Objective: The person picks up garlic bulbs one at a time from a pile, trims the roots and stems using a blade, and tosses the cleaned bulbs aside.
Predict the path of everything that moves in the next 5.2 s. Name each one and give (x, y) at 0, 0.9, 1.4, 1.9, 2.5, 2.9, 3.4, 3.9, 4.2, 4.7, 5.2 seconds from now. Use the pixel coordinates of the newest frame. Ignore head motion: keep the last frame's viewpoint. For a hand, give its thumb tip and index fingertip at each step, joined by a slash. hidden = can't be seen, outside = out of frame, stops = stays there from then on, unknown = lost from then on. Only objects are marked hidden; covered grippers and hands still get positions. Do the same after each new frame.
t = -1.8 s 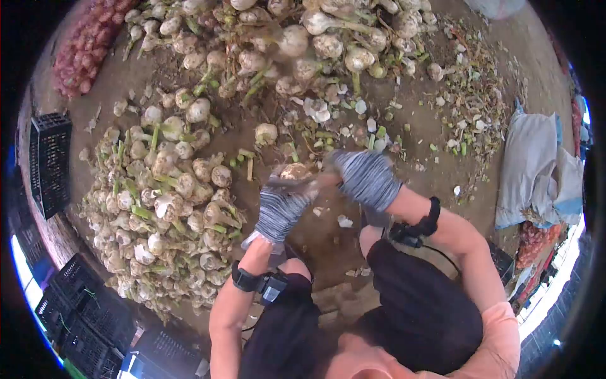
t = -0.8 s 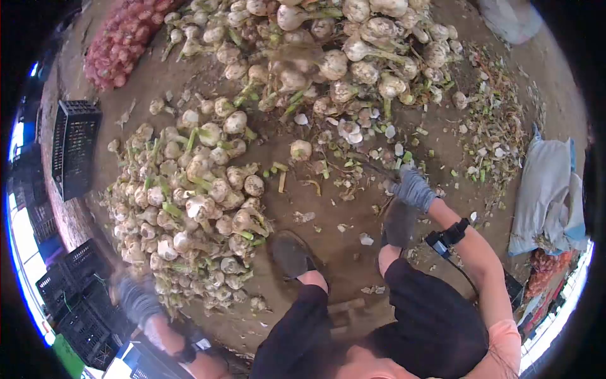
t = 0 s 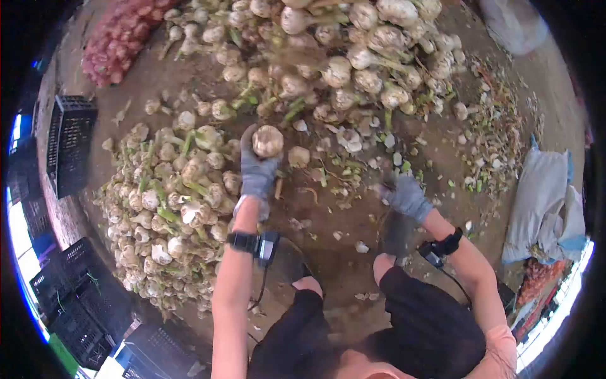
trimming knife: (377, 176) (383, 164) hidden hidden hidden hidden hidden (342, 174) (337, 183) (390, 181) (340, 199)
garlic bulb: (267, 141) (321, 201) (330, 204) hidden hidden hidden hidden hidden hidden hidden hidden
garlic bulb: (222, 110) (222, 110) (222, 110) (222, 110) (237, 119) (232, 193) (251, 203) (271, 213) (283, 219) stops
garlic bulb: (294, 83) (294, 83) (294, 83) (294, 83) (294, 83) (294, 83) (293, 81) (331, 166) (334, 178) (344, 194) (341, 193)
left hand: (283, 145)/(257, 127) (342, 212)/(324, 185) (338, 228)/(340, 215) (181, 195)/(177, 169) (251, 128)/(233, 111) (258, 213)/(253, 188) (313, 96)/(275, 71) (344, 184)/(332, 160) (355, 197)/(347, 181) (365, 209)/(352, 182) (352, 208)/(348, 193)
right hand: (376, 189)/(384, 182) (405, 183)/(408, 173) (379, 198)/(385, 190) (380, 186)/(391, 182) (373, 185)/(385, 175) (369, 189)/(380, 179) (373, 181)/(380, 171) (367, 180)/(367, 161) (372, 183)/(374, 178) (390, 184)/(394, 174) (375, 199)/(372, 180)

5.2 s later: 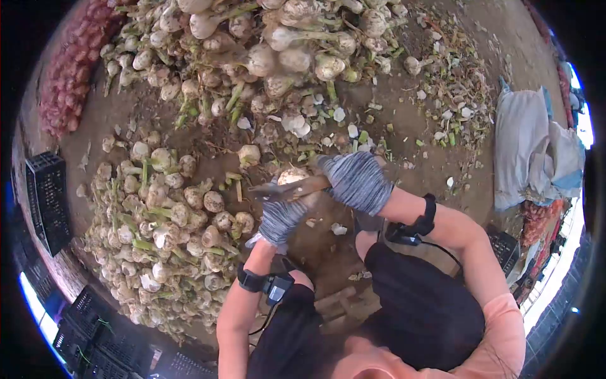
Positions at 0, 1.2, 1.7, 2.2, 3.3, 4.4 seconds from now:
trimming knife: (292, 189) (334, 58) (355, 64) (309, 139) (305, 204) hidden
garlic bulb: (261, 60) (261, 60) (265, 96) (270, 138) (296, 203) hidden
left hand: (309, 195)/(302, 180) (229, 219)/(190, 192) (263, 76)/(267, 45) (285, 147)/(260, 123) (311, 213)/(308, 195) (168, 288)/(145, 282)
right hand: (330, 181)/(322, 161) (322, 77)/(338, 56) (339, 89)/(341, 82) (328, 150)/(329, 130) (345, 180)/(343, 171) (318, 139)/(326, 125)

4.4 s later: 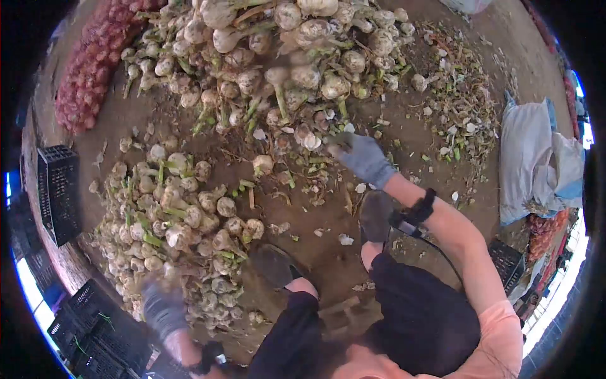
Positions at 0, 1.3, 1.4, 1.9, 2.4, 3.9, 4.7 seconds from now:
trimming knife: hidden (292, 201) (299, 195) (339, 165) hidden hidden hidden
garlic bulb: (276, 77) (302, 185) (302, 186) (307, 209) hidden hidden hidden
garlic bulb: (334, 87) (334, 87) (334, 87) (334, 87) (334, 87) (306, 213) hidden
left hand: (177, 284)/(155, 277) (312, 195)/(292, 173) (304, 193)/(293, 176) (327, 213)/(313, 199) (212, 237)/(199, 230) (318, 218)/(303, 198) (191, 271)/(181, 260)
right hand: (329, 152)/(336, 139) (328, 189)/(326, 181) (330, 182)/(330, 176) (351, 184)/(357, 175) (342, 145)/(348, 133) (371, 172)/(373, 167) (315, 149)/(323, 141)

